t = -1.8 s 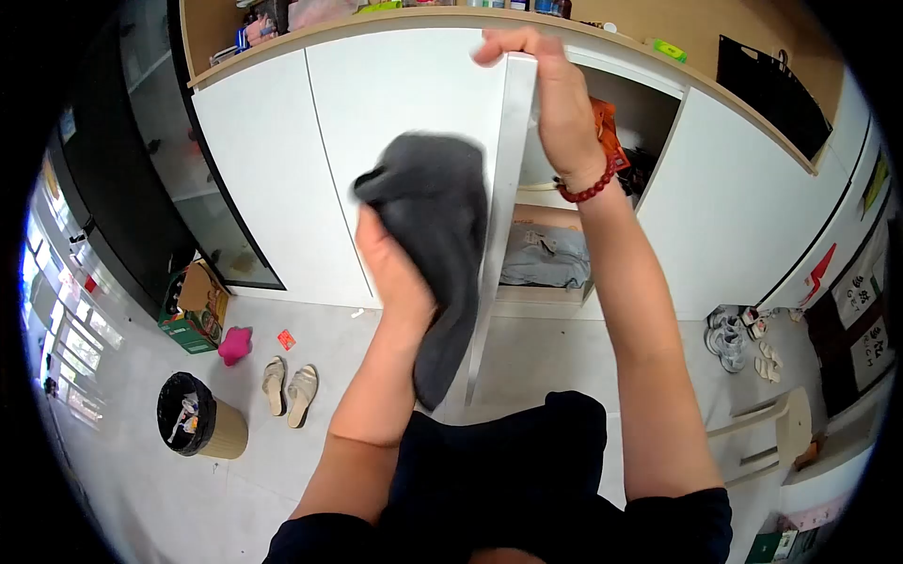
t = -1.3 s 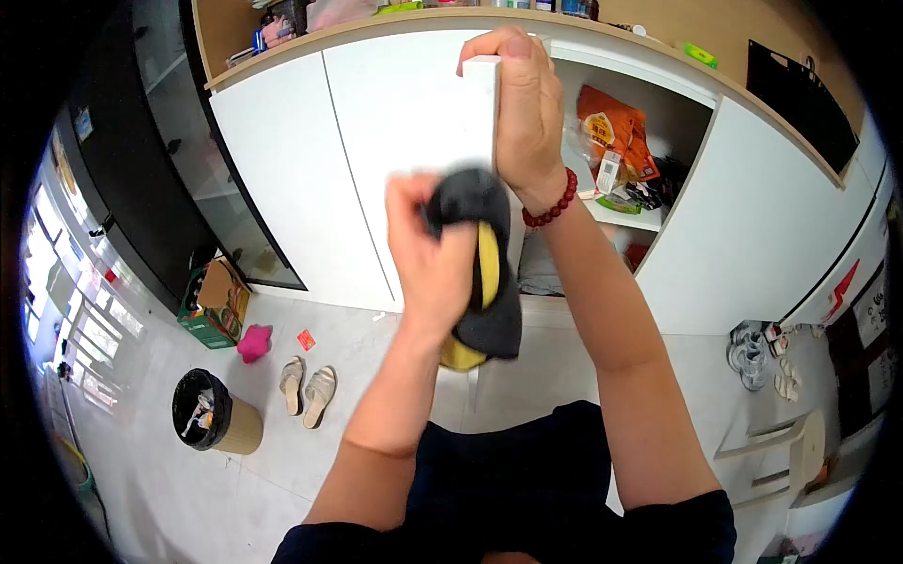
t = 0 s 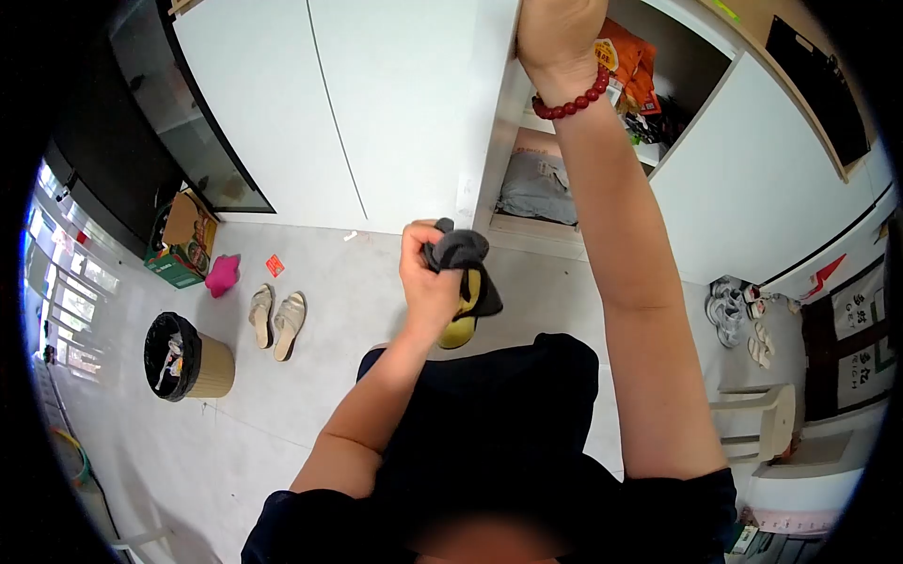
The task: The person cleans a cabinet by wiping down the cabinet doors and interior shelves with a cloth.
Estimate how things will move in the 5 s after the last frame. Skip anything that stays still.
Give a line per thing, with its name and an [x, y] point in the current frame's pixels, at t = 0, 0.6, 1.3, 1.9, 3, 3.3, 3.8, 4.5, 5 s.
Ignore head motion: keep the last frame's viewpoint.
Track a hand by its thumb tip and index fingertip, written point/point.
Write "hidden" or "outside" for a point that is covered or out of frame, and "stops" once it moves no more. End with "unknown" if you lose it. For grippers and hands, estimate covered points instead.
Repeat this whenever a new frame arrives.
gray and yellow cleaning cloth: [464, 279] [461, 273] [469, 236] [464, 242] [456, 326] [451, 325] [451, 333] [456, 337] [450, 322]
white cabinet door: [490, 127] [484, 130] [473, 120] [459, 165] [469, 218] [471, 244] [474, 284] [464, 262] [457, 246]
left hand: [463, 244]/[441, 237] [465, 239]/[445, 240] [466, 206]/[439, 202] [462, 221]/[444, 213] [444, 318]/[441, 308] [440, 319]/[439, 310] [444, 326]/[442, 313] [437, 334]/[442, 334] [444, 318]/[449, 320]
right hand: outside outside outside [488, 88]/[541, 6] [470, 242]/[493, 187] unknown

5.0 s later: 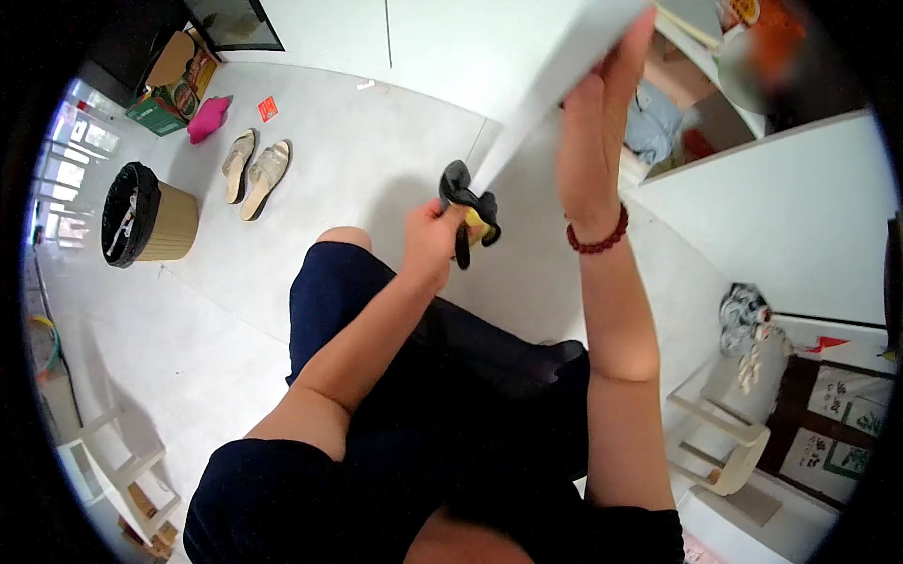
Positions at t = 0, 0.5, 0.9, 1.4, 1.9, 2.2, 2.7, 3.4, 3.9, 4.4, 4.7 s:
gray and yellow cleaning cloth: [470, 211] [516, 180] [594, 161] [527, 201] [554, 138] [550, 101] [515, 154] [512, 242] [514, 187] [816, 128] hidden
white cabinet door: [550, 78] [645, 56] [677, 89] [627, 74] [641, 69] [609, 105] [583, 117] [637, 61] outside hidden hidden
left hand: [463, 204]/[469, 208] [552, 195]/[575, 139] [642, 127]/[647, 96] [548, 165]/[559, 149] [600, 170]/[627, 101] [602, 77]/[601, 58] [514, 148]/[515, 158] [475, 206]/[493, 200] [481, 142]/[517, 140] [639, 134]/[658, 105] [696, 87]/outside
right hand: [584, 76]/[632, 16] [674, 164]/[660, 117] [734, 210]/[726, 175] [687, 165]/[705, 135] [717, 200]/[671, 125] [701, 183]/[723, 152] [706, 245]/[656, 104] [597, 129]/[665, 116] [510, 221]/[576, 113] [849, 182]/[848, 152] unknown

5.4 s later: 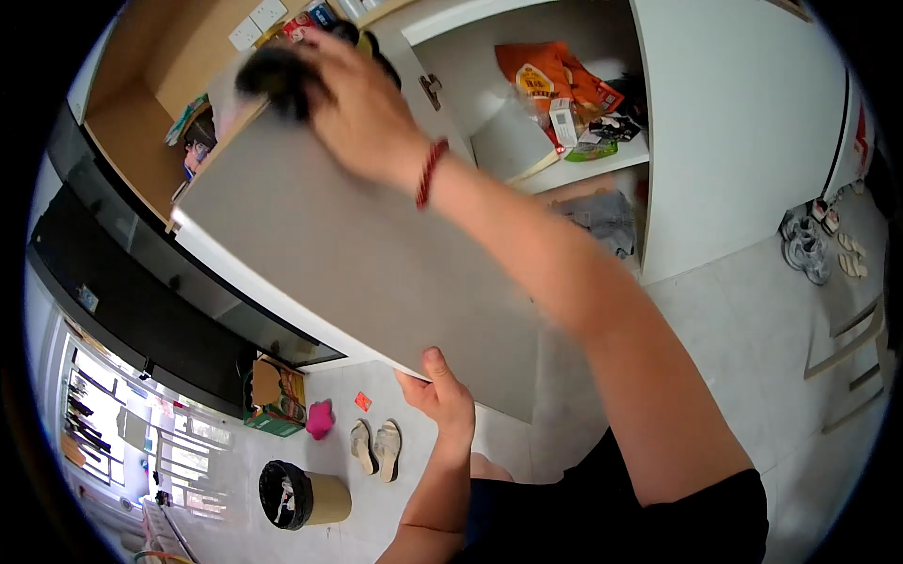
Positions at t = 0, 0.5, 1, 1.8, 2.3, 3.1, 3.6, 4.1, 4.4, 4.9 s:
gray and yellow cleaning cloth: [303, 73] [420, 91] [425, 29] [452, 33] [499, 71] [445, 275] [489, 359] [539, 340] [526, 385] [620, 320]
white cabinet door: [374, 254] [367, 245] [364, 239] [367, 237] [355, 240] [394, 325] [403, 314] [426, 309] [379, 288] [405, 294]
left hand: [429, 352]/[421, 341] [429, 350]/[420, 340] [427, 351]/[416, 339] [433, 352]/[422, 339] [430, 352]/[420, 341] [409, 382]/[399, 347] [396, 380]/[388, 345] [422, 365]/[399, 361] [404, 394]/[399, 376] [449, 387]/[452, 394]
right hand: [307, 95]/[299, 58] [430, 91]/[428, 69] [433, 38]/[426, 23] [434, 41]/[420, 22] [479, 32]/[459, 19] [458, 280]/[453, 234] [474, 389]/[472, 362] [533, 335]/[541, 329] [514, 378]/[527, 370] [634, 303]/[618, 288]

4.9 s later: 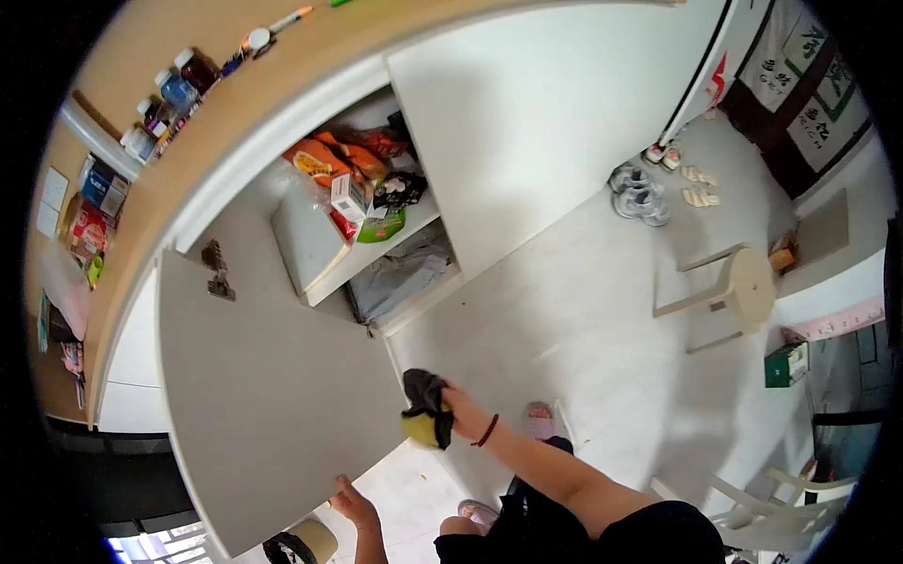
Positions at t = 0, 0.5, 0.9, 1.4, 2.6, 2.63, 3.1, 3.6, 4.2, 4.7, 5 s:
gray and yellow cleaning cloth: [426, 409] [607, 347] [679, 162] [672, 30] [613, 40] [615, 54] [621, 11] [613, 20] [638, 116] [665, 149] [704, 173]
white cabinet door: [275, 402] [307, 400] stops
white cabinet door: [522, 134] [522, 134] [521, 153] [533, 171] [537, 212] [538, 210] [532, 207] [547, 197] [540, 138] [533, 134] [546, 144]
left hand: [340, 480]/[345, 478] [404, 353]/[411, 351] [413, 94]/[390, 95] [484, 113]/[455, 123] [608, 161]/[593, 159] [607, 161]/[592, 160] [610, 162]/[593, 163] [613, 163]/[587, 162] [594, 173]/[566, 173] [611, 194]/[589, 183] [659, 202]/[646, 196]
right hand: [433, 394]/[419, 379] [635, 292]/[597, 287] [705, 108]/[663, 103] [687, 2]/outside [623, 59]/[596, 36] [631, 73]/[601, 49] [620, 30]/[596, 10] [639, 50]/[603, 21] [654, 91]/[627, 82] [657, 127]/[640, 143] [690, 146]/[678, 149]

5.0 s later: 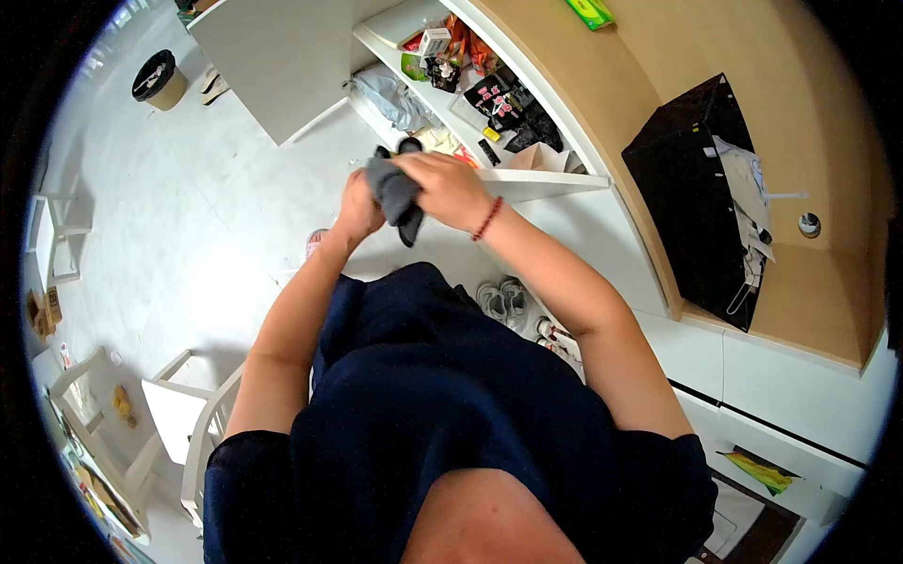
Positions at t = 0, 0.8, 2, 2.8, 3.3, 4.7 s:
gray and yellow cleaning cloth: [397, 190] [414, 143] [562, 134] [489, 44] [579, 156] [541, 192]
white cabinet door: [508, 189] [458, 166] [506, 173] [525, 201] [545, 211] [517, 235]
left hand: [399, 195]/[398, 180] [393, 91]/[411, 92] [554, 149]/[556, 145] [501, 64]/[504, 55] [590, 179]/[597, 177] [551, 217]/[558, 208]
right hand: [419, 185]/[402, 162] [445, 151]/[451, 118] [467, 191]/[473, 171] [490, 218]/[493, 203] [499, 220]/[505, 212] [553, 240]/[572, 230]

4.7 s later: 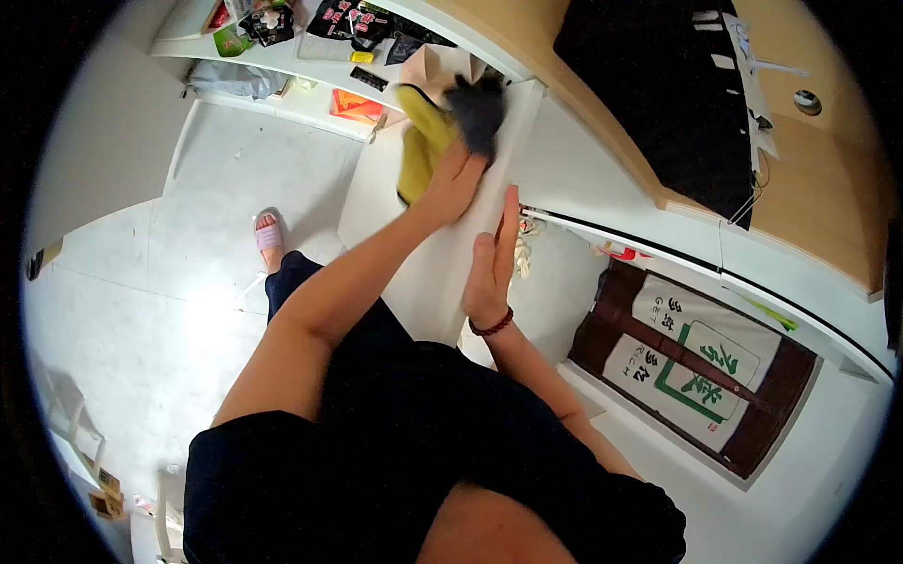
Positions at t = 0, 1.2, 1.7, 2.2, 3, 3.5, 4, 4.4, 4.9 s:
gray and yellow cleaning cloth: [449, 131] [466, 192] [464, 183] [479, 191] [457, 296] [514, 175] [473, 238] [518, 145] [463, 231]
white cabinet door: [437, 240] [445, 236] [436, 236] [440, 231] [484, 241] [462, 240] [458, 248] [460, 227] [444, 250]
left hand: [476, 163]/[480, 142] [488, 220]/[498, 195] [480, 212]/[491, 191] [481, 230]/[494, 206] [455, 330]/[488, 298] [510, 167]/[522, 119] [469, 237]/[471, 194] [514, 136]/[511, 122] [457, 240]/[451, 212]
right hand: [490, 233]/[511, 192] [512, 231]/[498, 198] [506, 230]/[496, 197] [502, 240]/[489, 208] [496, 294]/[505, 254] [519, 186]/[514, 175] [472, 252]/[472, 235] [529, 157]/[524, 149] [458, 254]/[454, 241]

